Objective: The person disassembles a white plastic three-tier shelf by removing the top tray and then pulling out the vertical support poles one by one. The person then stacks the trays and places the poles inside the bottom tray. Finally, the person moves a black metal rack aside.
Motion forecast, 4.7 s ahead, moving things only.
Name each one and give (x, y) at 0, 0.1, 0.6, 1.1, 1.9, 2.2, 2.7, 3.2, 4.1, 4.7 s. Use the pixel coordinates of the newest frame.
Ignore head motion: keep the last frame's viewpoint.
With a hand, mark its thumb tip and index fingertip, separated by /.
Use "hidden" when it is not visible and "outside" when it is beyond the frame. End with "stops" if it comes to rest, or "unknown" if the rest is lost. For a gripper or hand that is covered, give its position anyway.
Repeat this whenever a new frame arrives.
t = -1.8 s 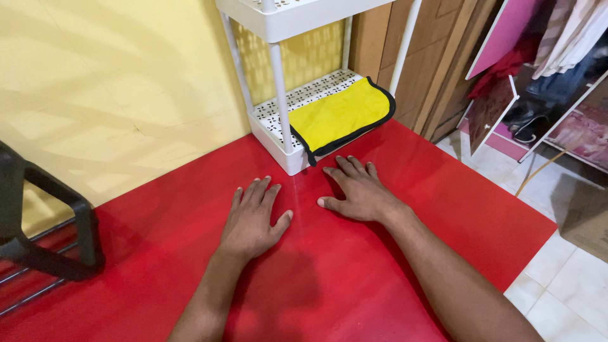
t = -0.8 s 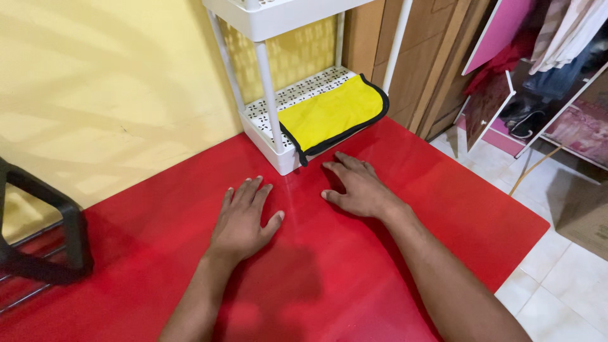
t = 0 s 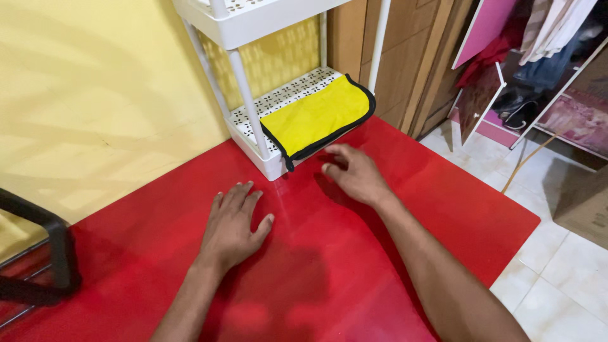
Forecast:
yellow cloth with black trim: (316, 117) (316, 117) (316, 117) (341, 113) (339, 120) (344, 128) (346, 125) (352, 134) (371, 154) (375, 166)
left hand: (270, 216)/(256, 190) (275, 211)/(266, 188) (316, 126)/(323, 110) (325, 95)/(312, 94) (326, 88)/(331, 71) (329, 86)/(338, 79) (328, 112)/(329, 84) (329, 112)/(322, 106) (346, 159)/(347, 150) (305, 175)/(309, 167)
right hand: (325, 167)/(328, 150) (341, 146)/(340, 139) (356, 131)/(355, 133) (354, 131)/(356, 131) (379, 119)/(374, 98) (377, 116)/(362, 103) (373, 126)/(370, 103) (385, 110)/(381, 108) (384, 140)/(383, 139) (381, 139)/(378, 126)

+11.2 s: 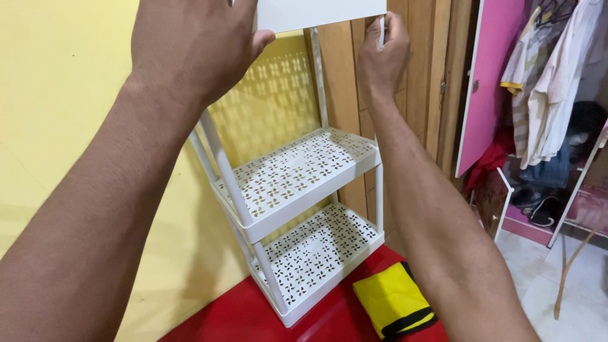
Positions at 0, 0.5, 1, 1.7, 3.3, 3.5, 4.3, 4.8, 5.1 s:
white plastic shelf unit: (304, 204) (304, 204) (304, 204) (293, 216) (314, 224) stops
white perforated tray: hidden hidden hidden (297, 38) hidden (178, 117) (160, 276) (183, 271) (182, 274)
white support pole: (382, 40) (376, 34) (377, 168) stops
right hand: (377, 18)/(373, 25) (370, 6)/(378, 26) (331, 57)/(333, 43) (317, 32)/(314, 49) (264, 157)/(274, 119) (264, 161)/(269, 133) (276, 156)/(273, 156) (274, 164)/(276, 159) (271, 164)/(275, 163)

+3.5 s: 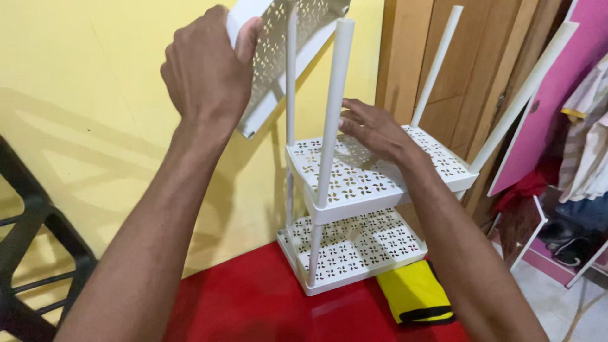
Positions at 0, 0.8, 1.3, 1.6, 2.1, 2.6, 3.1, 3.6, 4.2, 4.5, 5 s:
white plastic shelf unit: (366, 199) (360, 198) (362, 201) (361, 200) (364, 201) (366, 198) (364, 191) (363, 187) (367, 187) (367, 191) (311, 220)
white perforated tray: (283, 55) (214, 208) (227, 212) stops
white support pole: (523, 95) (523, 95) (523, 95) (523, 95) (523, 95) (523, 95) (490, 100) (484, 99) (492, 97) (493, 93) (438, 99)
left hand: (257, 21)/(230, 39) (192, 259)/(193, 250) (202, 256)/(199, 249) (207, 251)/(189, 248) (224, 238)/(195, 225) (337, 208)/(323, 184) (331, 188)/(319, 184) (331, 193)/(317, 184) (327, 190)/(321, 180) (320, 185)/(316, 178) (208, 197)/(229, 190)
right hand: (336, 121)/(339, 98) (342, 121)/(336, 121) (340, 128)/(340, 125) (336, 128)/(337, 129) (339, 130)/(337, 130) (344, 127)/(345, 128) (464, 115)/(462, 117) (483, 112)/(465, 117) (497, 106)/(473, 115) (499, 99)/(474, 112) (447, 102)/(424, 118)

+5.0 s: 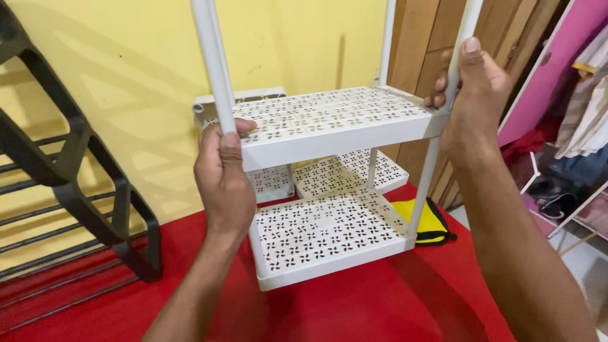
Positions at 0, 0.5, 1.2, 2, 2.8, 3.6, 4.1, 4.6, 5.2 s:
white plastic shelf unit: (328, 166) (267, 188) (232, 203) (248, 206) (240, 198) stops
white perforated tray: (257, 176) (257, 176) (257, 176) (259, 117) (293, 83) (375, 147) (373, 163) (371, 168) (370, 180)
white support pole: (465, 33) (381, 62) (311, 82) (342, 78) stops
left hand: (230, 132)/(249, 130) (126, 187)/(161, 184) (98, 213)/(127, 210) (256, 214)/(244, 181) (284, 210)/(259, 164) (278, 202)/(256, 160) (279, 201)/(258, 159) (278, 197)/(255, 156) (274, 194)/(251, 153)
right hand: (475, 41)/(448, 63) (409, 70)/(387, 87) (346, 118)/(328, 126) (303, 107)/(293, 106) (347, 59)/(339, 59) (365, 170)/(365, 153) (351, 216)/(343, 198) (351, 212)/(353, 197) (358, 228)/(342, 206)

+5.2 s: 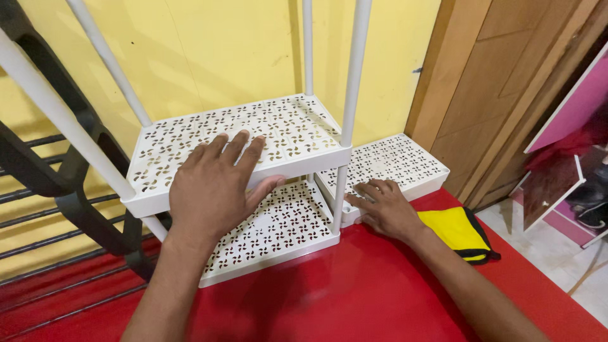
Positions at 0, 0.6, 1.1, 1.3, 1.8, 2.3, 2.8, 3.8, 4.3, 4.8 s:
white perforated tray: (385, 167) (348, 181) stops
white support pole: (356, 59) (356, 59) (333, 48) (329, 47) (329, 40) (331, 42) (337, 45) (286, 230) (260, 240) (259, 230)
left hand: (281, 181)/(257, 137) (284, 180)/(259, 137) (290, 182)/(265, 128) (290, 181)/(264, 129) (290, 180)/(264, 130) (291, 177)/(265, 130) (292, 175)/(265, 128) (269, 156)/(262, 135) (264, 157)/(258, 135) (266, 159)/(252, 133)
right hand: (363, 220)/(347, 196) (356, 202)/(352, 180) (351, 73)/(348, 71) (348, 63)/(342, 73) (346, 57)/(336, 73) (351, 49)/(327, 64) (357, 43)/(330, 59) (313, 234)/(297, 224) (276, 241)/(268, 232) (297, 224)/(286, 222)

